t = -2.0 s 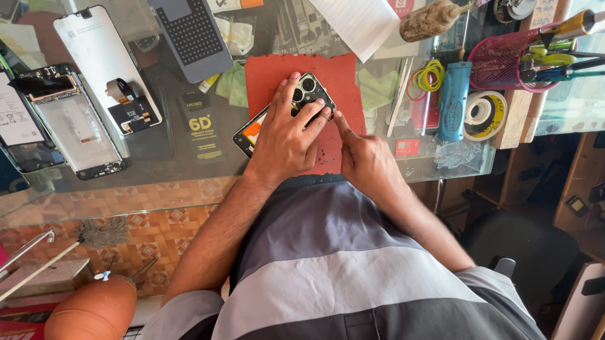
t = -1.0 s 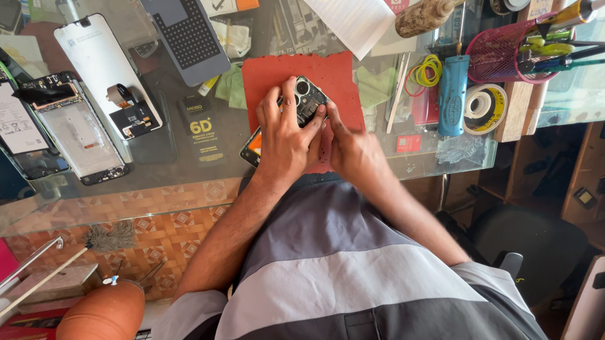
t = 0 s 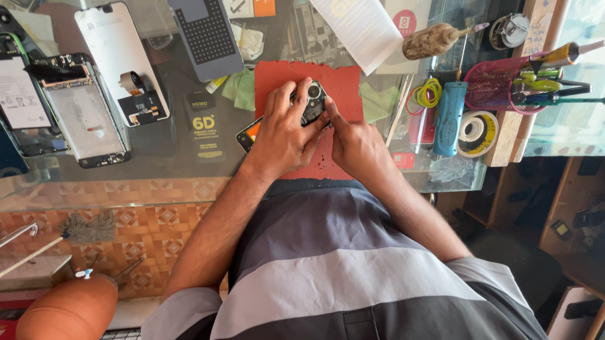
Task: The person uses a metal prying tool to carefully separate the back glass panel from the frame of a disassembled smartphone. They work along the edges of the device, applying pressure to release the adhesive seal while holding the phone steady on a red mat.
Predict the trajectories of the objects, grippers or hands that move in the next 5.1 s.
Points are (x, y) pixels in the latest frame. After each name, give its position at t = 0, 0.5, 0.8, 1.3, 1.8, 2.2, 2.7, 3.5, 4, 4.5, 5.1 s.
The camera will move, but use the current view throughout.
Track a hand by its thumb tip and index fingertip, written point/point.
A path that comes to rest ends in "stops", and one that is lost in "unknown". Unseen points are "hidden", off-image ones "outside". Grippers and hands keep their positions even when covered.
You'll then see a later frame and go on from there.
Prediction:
grimy brown squeeze bottle with needle nozzle: (432, 42) (432, 42) (432, 42) (432, 42) (432, 42) (432, 42) (432, 42) (432, 42) (428, 43) (375, 122) (370, 129)
left hand: (322, 128)/(328, 113) (321, 131)/(326, 116) (319, 131)/(328, 114) (319, 132)/(326, 115) (320, 132)/(327, 115) (321, 132)/(328, 115) (321, 130)/(328, 114) (324, 138)/(333, 118) (327, 137)/(324, 103) stops
right hand: (344, 137)/(333, 102) (338, 129)/(327, 95) (337, 124)/(325, 94) (337, 125)/(322, 94) (337, 118)/(321, 88) (337, 113)/(320, 86) (346, 139)/(334, 112) (381, 123)/(391, 96) (408, 55)/(454, 26) (367, 130)/(377, 110) (360, 138)/(371, 115)

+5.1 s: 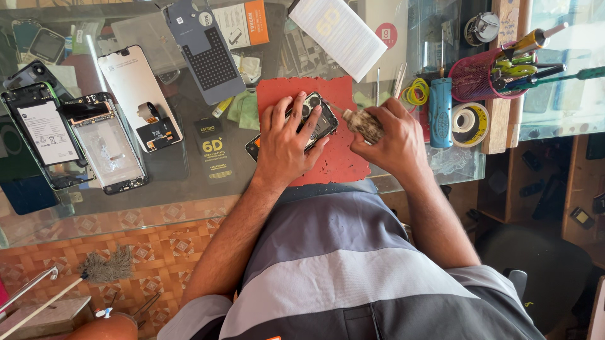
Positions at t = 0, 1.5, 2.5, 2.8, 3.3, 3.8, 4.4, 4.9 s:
opened smartphone with exposed battery and camera lenses: (291, 131) (292, 132) (296, 132) (300, 142) (304, 129) stops
grimy brown squeeze bottle with needle nozzle: (365, 126) (422, 35) stops
metal tweezers: (399, 81) (421, 81) (367, 154) (365, 150) (361, 162) (351, 173) (365, 178) (400, 103)
left hand: (326, 139)/(317, 107) (326, 138)/(325, 113) (312, 131)/(278, 95) (316, 134)/(291, 109) (310, 111)/(277, 83) (305, 110)/(279, 86) stops
right hand: (359, 136)/(366, 113) (409, 87)/(419, 88) (358, 145)/(358, 120) (355, 144)/(362, 122) (351, 154)/(352, 148) (340, 160)/(340, 154) (352, 155)/(351, 155) (380, 120)/(389, 106)

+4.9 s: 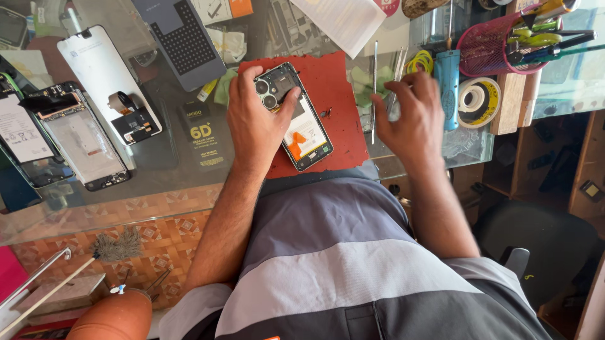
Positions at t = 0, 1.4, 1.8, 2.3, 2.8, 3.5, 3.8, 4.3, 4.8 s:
opened smartphone with exposed battery and camera lenses: (293, 117) (291, 105) (295, 107) (308, 107) (305, 112) (294, 102) (291, 99) (287, 96) (285, 94)
left hand: (297, 91)/(261, 69) (328, 148)/(322, 131) (329, 148)/(326, 133) (341, 146)/(341, 129) (341, 147)/(338, 131) (326, 144)/(327, 131) (325, 144)/(322, 132) (324, 141)/(321, 129) (324, 141)/(321, 127)
right hand: (380, 99)/(389, 83) (348, 171)/(339, 141) (347, 173)/(341, 139) (343, 175)/(345, 139) (336, 175)/(336, 143) (339, 169)/(337, 134) (339, 166)/(336, 130) (340, 162)/(333, 125) (337, 156)/(327, 119)

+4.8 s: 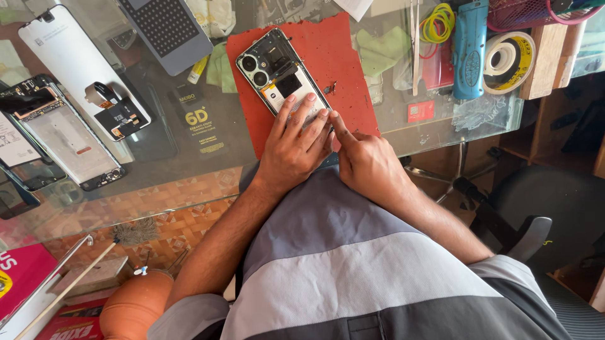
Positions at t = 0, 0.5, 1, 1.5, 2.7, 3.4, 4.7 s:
left hand: (329, 135)/(325, 120) (330, 132)/(324, 120) (328, 133)/(321, 116) (328, 134)/(320, 117) (327, 138)/(313, 114) (326, 139)/(313, 110) (323, 131)/(308, 115)
right hand: (344, 149)/(332, 110) (340, 142)/(328, 104) (335, 139)/(326, 99) (335, 137)/(325, 97) (324, 118)/(314, 76) (319, 112)/(310, 67) (302, 91)/(296, 44)

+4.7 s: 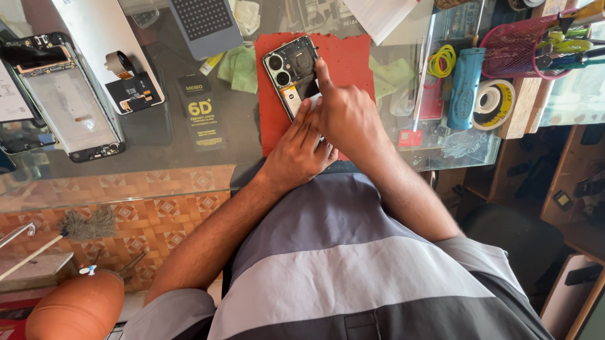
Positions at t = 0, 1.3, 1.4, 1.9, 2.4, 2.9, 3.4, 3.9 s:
opened smartphone with exposed battery and camera lenses: (302, 93) (300, 96) (300, 96) (304, 106) stops
left hand: (337, 143)/(326, 125) (335, 143)/(328, 129) (337, 145)/(329, 128) (299, 53)/(292, 43) (292, 29)/(282, 32) (308, 55)/(301, 49) (296, 33)/(292, 41) (291, 12)/(279, 6)
right hand: (323, 103)/(326, 60) (322, 92)/(319, 44) (326, 87)/(314, 46) (353, 114)/(338, 77) (348, 117)/(332, 82) stops

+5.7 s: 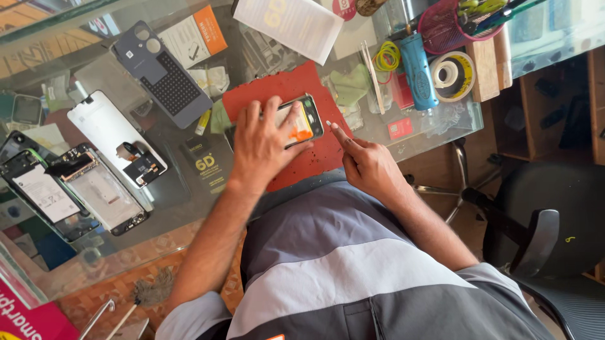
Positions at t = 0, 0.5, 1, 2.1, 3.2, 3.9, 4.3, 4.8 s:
left hand: (309, 148)/(294, 105) (308, 139)/(303, 114) (308, 140)/(302, 114) (307, 136)/(297, 110) (305, 138)/(295, 109) (302, 138)/(293, 108) (303, 138)/(294, 109) (303, 138)/(295, 112)
right hand: (348, 154)/(332, 122) (339, 154)/(324, 122) (328, 145)/(319, 111) (326, 142)/(314, 106) (318, 134)/(305, 95) (317, 130)/(299, 99) (316, 128)/(301, 95) (333, 154)/(320, 119)

